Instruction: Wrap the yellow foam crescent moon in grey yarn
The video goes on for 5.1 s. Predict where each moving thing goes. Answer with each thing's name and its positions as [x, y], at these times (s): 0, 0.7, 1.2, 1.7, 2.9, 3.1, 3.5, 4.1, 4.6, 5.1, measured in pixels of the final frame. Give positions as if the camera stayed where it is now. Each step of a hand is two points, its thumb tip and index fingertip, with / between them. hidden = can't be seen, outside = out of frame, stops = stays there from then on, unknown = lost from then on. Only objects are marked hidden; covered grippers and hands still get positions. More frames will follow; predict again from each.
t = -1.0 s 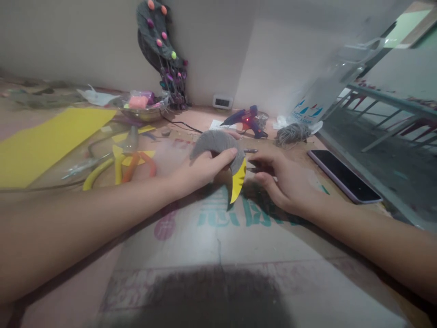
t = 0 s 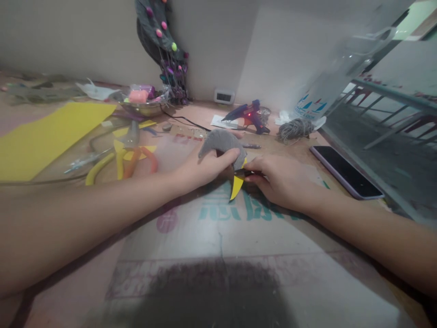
yellow foam crescent wrapped in grey yarn: [229, 142] [230, 143] [230, 144] hidden hidden [230, 140] [236, 140] [240, 132] [237, 134] [236, 126]
small dark thread snips: [249, 172] [245, 173] [243, 174] [248, 172] [254, 169] [265, 164] [261, 158] [279, 141] [265, 154] [283, 141]
left hand: [238, 151]/[239, 155] [237, 153]/[241, 143] [238, 153]/[241, 144] unknown
right hand: [247, 174]/[243, 172] [246, 175]/[246, 175] [246, 175]/[245, 176] [247, 175]/[242, 171] [250, 172]/[246, 167] [249, 170]/[251, 160] [245, 162]/[249, 169] [264, 140]/[259, 157] [248, 160]/[253, 167] [262, 141]/[263, 146]

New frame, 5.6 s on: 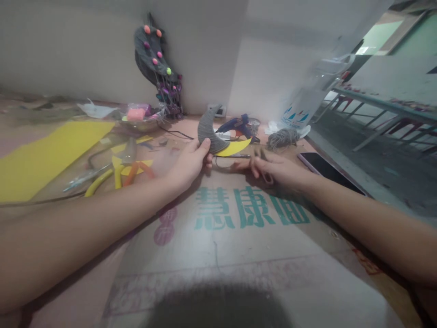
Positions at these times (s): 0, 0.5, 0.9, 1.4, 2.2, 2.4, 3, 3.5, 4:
yellow foam crescent wrapped in grey yarn: [207, 134] [209, 134] [210, 134] [210, 135] [223, 146] [228, 143] [229, 139] [228, 137] [230, 141]
small dark thread snips: [262, 160] [276, 170] [274, 172] [286, 192] [247, 158] [263, 152] [261, 159] stops
left hand: [211, 139]/[212, 149] [213, 140]/[214, 150] [214, 141]/[216, 151] [214, 142]/[215, 151] [223, 149]/[225, 153] [229, 156]/[228, 158] [232, 162]/[226, 173] [233, 160]/[226, 173] [234, 164]/[225, 176]
right hand: [252, 157]/[261, 177] [266, 167]/[282, 188] [271, 171]/[284, 194] [283, 197]/[293, 214] [236, 162]/[238, 180] [243, 156]/[249, 167] [236, 161]/[240, 168] stops

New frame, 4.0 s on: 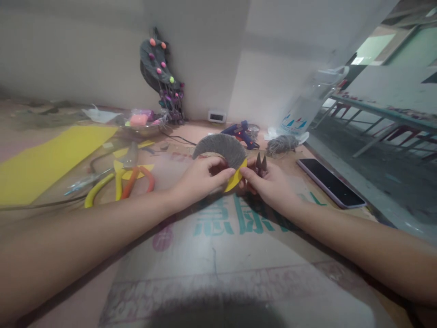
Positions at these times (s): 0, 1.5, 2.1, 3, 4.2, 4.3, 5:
yellow foam crescent wrapped in grey yarn: [229, 148] [232, 150] [234, 153] [234, 154] [227, 155] [227, 153] [227, 157]
small dark thread snips: [261, 166] [260, 171] [254, 175] [253, 172] stops
left hand: [233, 170]/[224, 181] [238, 171]/[231, 173] [238, 171]/[238, 173] [237, 171]/[237, 173] [235, 174]/[229, 181] stops
right hand: [238, 167]/[242, 172] [239, 172]/[238, 179] [238, 176]/[243, 183] [235, 174]/[245, 181] [239, 175]/[238, 182] [244, 171]/[240, 176] [255, 178]/[243, 168]

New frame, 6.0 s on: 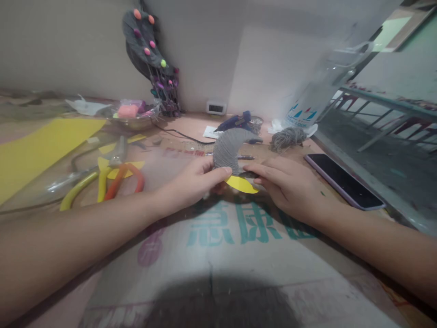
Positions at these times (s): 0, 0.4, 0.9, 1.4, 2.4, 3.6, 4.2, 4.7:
yellow foam crescent wrapped in grey yarn: [225, 154] [226, 154] [226, 153] [227, 155] [228, 155] [229, 153] [237, 157] [231, 155]
small dark thread snips: [249, 175] [249, 175] [251, 173] [247, 176] [247, 177] [255, 169] [260, 180] [259, 165]
left hand: [233, 171]/[225, 186] [234, 172]/[227, 186] [234, 170]/[226, 185] [236, 172]/[227, 187] [237, 173]/[230, 184] [238, 174]/[230, 185] [244, 181]/[234, 191] [239, 174]/[230, 184]
right hand: [257, 177]/[244, 170] [256, 177]/[244, 170] [257, 179]/[245, 168] [254, 179]/[243, 170] [254, 179]/[243, 171] [258, 177]/[249, 164] [247, 184]/[250, 192] [259, 174]/[248, 166]

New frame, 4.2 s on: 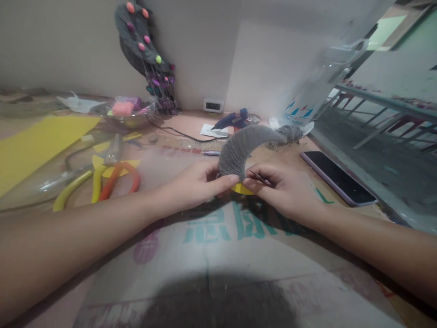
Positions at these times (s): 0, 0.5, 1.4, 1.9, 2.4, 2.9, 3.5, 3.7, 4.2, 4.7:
small dark thread snips: [257, 177] [256, 162] [249, 174] [249, 174] [248, 176] [250, 177] [248, 176] [247, 177] [247, 178] [253, 173]
left hand: [240, 178]/[231, 188] [235, 171]/[227, 181] [234, 170]/[226, 180] [236, 171]/[227, 181] [235, 172]/[228, 182] stops
right hand: [244, 181]/[247, 189] [256, 171]/[245, 163] [251, 178]/[244, 171] [252, 179]/[244, 173] [251, 180]/[243, 174] [253, 178]/[246, 176] [251, 182]/[245, 175] [251, 182]/[244, 175] [250, 182]/[243, 176] [253, 181]/[246, 174]

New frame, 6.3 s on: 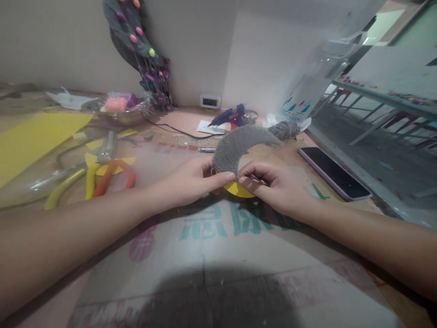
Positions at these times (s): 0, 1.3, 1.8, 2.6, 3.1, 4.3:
yellow foam crescent wrapped in grey yarn: [229, 151] [235, 158] [231, 150] [228, 149] [227, 151] [229, 152]
small dark thread snips: [255, 177] [254, 175] [256, 165] [248, 171] stops
left hand: [239, 178]/[225, 184] [238, 182]/[233, 189] [238, 178]/[229, 184] [234, 172]/[227, 180] [234, 174]/[227, 181] [236, 176]/[226, 184]
right hand: [238, 181]/[239, 187] [237, 180]/[246, 187] [249, 172]/[242, 171] [250, 174]/[241, 170] [250, 174]/[243, 171] [248, 176]/[243, 175]

